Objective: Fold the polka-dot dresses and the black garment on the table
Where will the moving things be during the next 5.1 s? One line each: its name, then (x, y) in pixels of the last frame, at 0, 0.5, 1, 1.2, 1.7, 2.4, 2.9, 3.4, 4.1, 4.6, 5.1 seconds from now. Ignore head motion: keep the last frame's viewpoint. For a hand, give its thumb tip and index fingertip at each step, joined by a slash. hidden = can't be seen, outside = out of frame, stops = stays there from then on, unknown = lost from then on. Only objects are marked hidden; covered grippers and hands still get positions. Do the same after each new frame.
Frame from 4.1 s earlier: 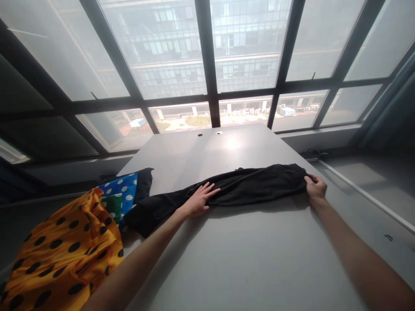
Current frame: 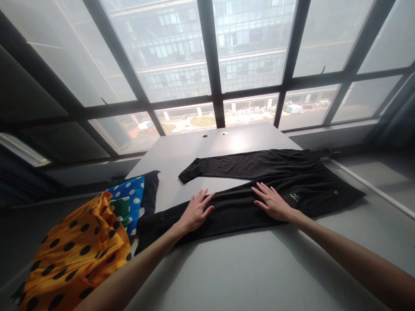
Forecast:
black trousers: (256, 188) (255, 192) (255, 192) (259, 191) (256, 192) (255, 194) (251, 199) (255, 191) (246, 205) (247, 205) (239, 205)
left hand: (211, 205)/(212, 191) (194, 174)/(194, 172) (191, 163)/(191, 158) (202, 168)/(200, 164) (190, 167)/(189, 162) (181, 163)/(181, 159) unknown
right hand: (254, 200)/(251, 187) (265, 166)/(265, 161) (263, 166)/(263, 160) (259, 165)/(261, 159) (287, 157)/(291, 152) (301, 151)/(298, 147) (302, 150)/(300, 149) unknown

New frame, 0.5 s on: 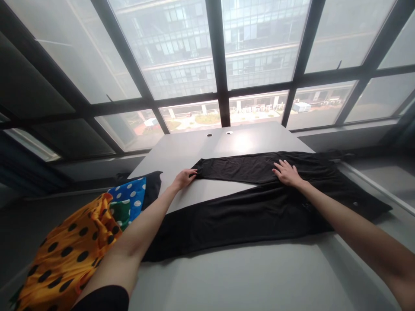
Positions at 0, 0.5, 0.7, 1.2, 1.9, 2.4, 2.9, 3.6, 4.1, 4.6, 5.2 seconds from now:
black trousers: (263, 197) (262, 196) (266, 195) (263, 197) (262, 199) (257, 204) (261, 195) (254, 214) (254, 213) (245, 211) (254, 215)
left hand: (198, 175)/(198, 174) (195, 164)/(195, 159) (207, 169)/(204, 164) (194, 167)/(193, 162) (185, 163)/(185, 159) unknown
right hand: (273, 169)/(274, 164) (271, 169)/(272, 162) (268, 168)/(270, 161) (298, 160)/(302, 155) (314, 154)/(310, 149) (314, 153)/(313, 151) unknown

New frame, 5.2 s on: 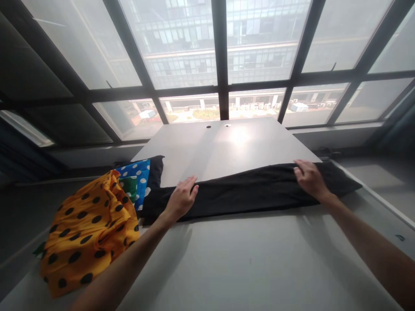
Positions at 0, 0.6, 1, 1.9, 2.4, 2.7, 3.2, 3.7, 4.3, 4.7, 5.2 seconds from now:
black trousers: (246, 192) (240, 191) (243, 191) (251, 193) (253, 194) (251, 196) (250, 196) (250, 195) (250, 195) (243, 196) (229, 196)
left hand: (198, 186)/(200, 176) (221, 190)/(219, 179) (221, 190)/(219, 179) (222, 197)/(223, 183) (231, 196)/(231, 183) (204, 192)/(204, 182) (160, 208)/(154, 206) (159, 213)/(148, 218) (163, 209)/(153, 207) (163, 205)/(157, 204) (128, 183)/(123, 175)
right hand: (294, 170)/(289, 158) (254, 181)/(254, 170) (308, 168)/(311, 163) (290, 171)/(293, 163) (277, 184)/(275, 173) (278, 184)/(275, 174) (277, 183)/(274, 174) (279, 182)/(277, 175) (259, 197)/(254, 186) (249, 196)/(247, 184) (228, 203)/(228, 188)

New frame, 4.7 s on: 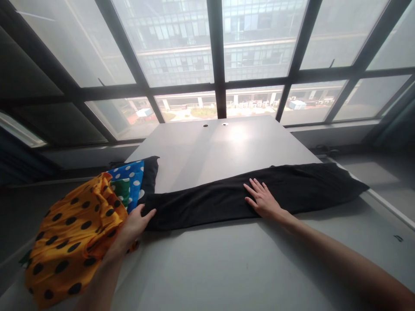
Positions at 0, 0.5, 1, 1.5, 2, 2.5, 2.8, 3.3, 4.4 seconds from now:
black trousers: (240, 197) (225, 197) (213, 196) (225, 199) (248, 199) (236, 192) (245, 187) (262, 189) (257, 194)
left hand: (156, 208)/(151, 207) (119, 186)/(113, 178) (94, 177)/(86, 172) (169, 164)/(167, 148) (237, 207)/(236, 184) (220, 195)/(217, 186) unknown
right hand: (246, 197)/(243, 185) (224, 205)/(225, 189) (232, 190)/(234, 179) (226, 182)/(223, 183) (225, 182)/(229, 185) (224, 161)/(225, 153) (257, 154)/(256, 149) (304, 165)/(300, 160) (263, 182)/(259, 173)

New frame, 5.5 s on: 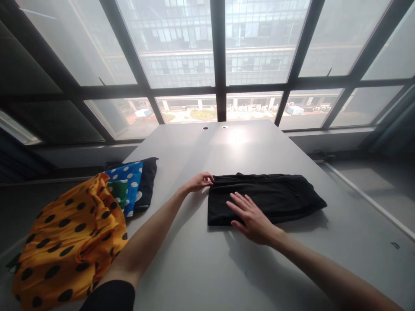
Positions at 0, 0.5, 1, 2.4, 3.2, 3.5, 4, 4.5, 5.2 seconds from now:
black trousers: (259, 197) (261, 197) (263, 196) (238, 205) (243, 208) (243, 205) (246, 207) (238, 204) (244, 204)
left hand: (215, 184)/(213, 184) (212, 170)/(214, 172) (231, 193)/(230, 180) (216, 183)/(215, 170) (208, 188)/(214, 189) (211, 178)/(211, 175) (226, 188)/(227, 177) (197, 191)/(195, 181) (204, 199)/(201, 192)
right hand: (234, 220)/(227, 203) (224, 249)/(216, 221) (238, 197)/(238, 184) (252, 184)/(250, 174) (242, 192)/(234, 183) (231, 179)/(232, 181) (227, 186)/(228, 176) (262, 181)/(264, 174) (288, 187)/(291, 183)

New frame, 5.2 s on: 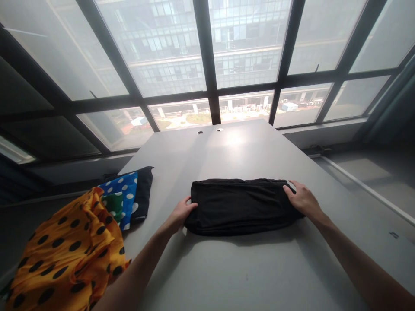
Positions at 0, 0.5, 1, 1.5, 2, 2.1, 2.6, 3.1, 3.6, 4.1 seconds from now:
black trousers: (241, 206) (217, 207) (235, 205) (244, 203) (245, 208) (244, 207) (246, 207) (248, 203) (259, 199) (264, 202)
left hand: (201, 205)/(198, 198) (171, 198)/(176, 190) (230, 179)/(234, 168) (279, 207)/(270, 188) (247, 190)/(246, 179) (247, 189)/(244, 177) (244, 199)/(244, 184) (237, 234)/(239, 206) (244, 230)/(253, 211) (231, 223)/(236, 210)
right hand: (284, 186)/(287, 181) (265, 196)/(267, 186) (268, 192)/(264, 187) (271, 194)/(265, 189) (245, 201)/(245, 186) (243, 204)/(246, 188) (251, 196)/(251, 184) (240, 211)/(237, 197) (253, 217)/(248, 199) (242, 234)/(238, 209)

